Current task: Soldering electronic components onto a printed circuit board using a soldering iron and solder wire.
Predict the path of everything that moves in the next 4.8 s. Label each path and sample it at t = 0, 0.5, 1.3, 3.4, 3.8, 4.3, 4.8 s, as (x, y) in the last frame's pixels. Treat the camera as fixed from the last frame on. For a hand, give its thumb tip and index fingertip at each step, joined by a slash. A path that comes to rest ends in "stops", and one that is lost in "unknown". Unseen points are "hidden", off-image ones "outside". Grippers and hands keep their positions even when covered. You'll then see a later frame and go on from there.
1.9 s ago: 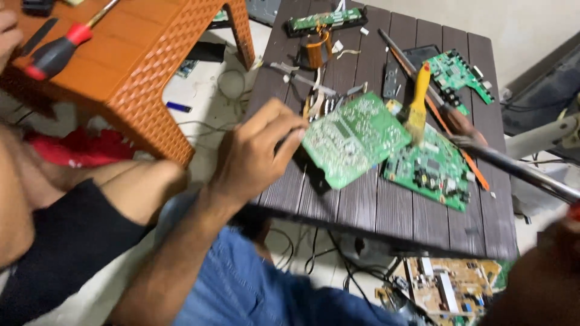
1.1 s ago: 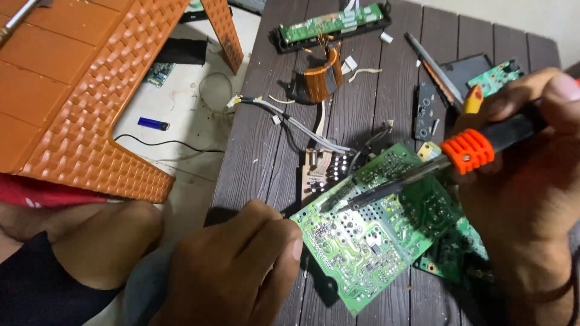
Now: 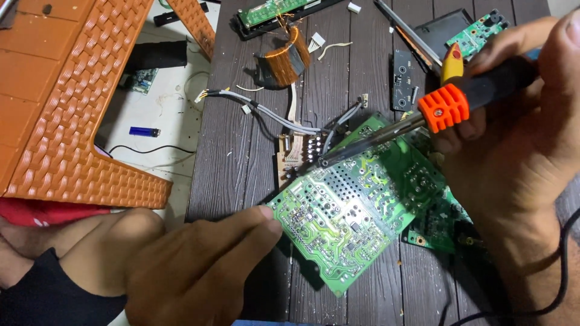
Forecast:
orange and black soldering iron: (442, 109) (453, 104) (464, 107) hidden hidden hidden hidden
left hand: (254, 244)/(269, 230) (263, 235)/(267, 226) (274, 214)/(271, 206) (271, 209)/(265, 212) (270, 210)/(264, 213) (271, 209)/(265, 209) (273, 208)/(267, 210)
right hand: (576, 38)/(492, 71) outside/(504, 66) outside/(512, 69) unknown

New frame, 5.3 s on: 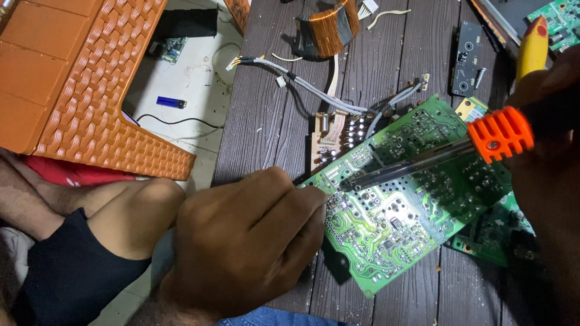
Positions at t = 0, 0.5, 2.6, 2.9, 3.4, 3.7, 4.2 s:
orange and black soldering iron: (499, 135) (506, 136) hidden outside outside outside outside
large green circuit board: (403, 194) (403, 194) (403, 194) (403, 194) (421, 204) (464, 185) (434, 152)
left hand: (318, 202)/(313, 203) (318, 203)/(312, 204) outside outside outside outside (367, 317)/(371, 301)
right hand: (497, 104)/(542, 79) (539, 96)/(539, 97) unknown

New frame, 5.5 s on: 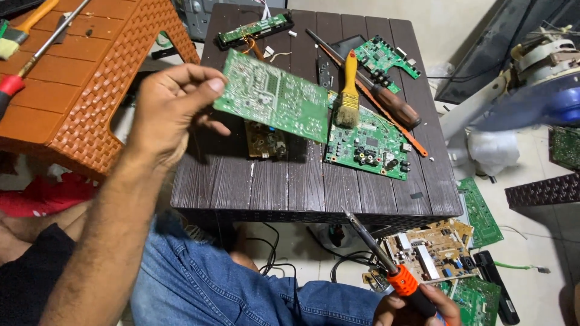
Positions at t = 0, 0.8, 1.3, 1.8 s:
orange and black soldering iron: (402, 281) (408, 279) (424, 250) (344, 120)
large green circuit board: (274, 97) (202, 138) (270, 138) (255, 130)
small brown circuit board with grey cables: (266, 139) (266, 128) (302, 110) (281, 98)
left hand: (216, 84)/(220, 76) (139, 139)/(144, 130) (217, 127)/(220, 125) (232, 119)/(232, 120)
right hand: (436, 314)/(424, 292) (445, 306)/(432, 289) (461, 287)/(447, 259) (383, 106)/(372, 110)

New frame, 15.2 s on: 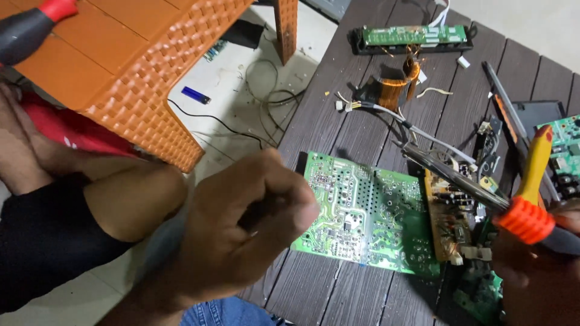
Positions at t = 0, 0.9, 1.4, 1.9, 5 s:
orange and black soldering iron: (524, 220) (498, 264) (509, 263) (522, 263) hidden
left hand: (311, 211)/(301, 215) (319, 221)/(316, 218) (325, 219)/(320, 222) (319, 217)/(312, 215) (314, 212)/(316, 206)
right hand: (485, 234)/(492, 253) (506, 268)/(526, 251) unknown

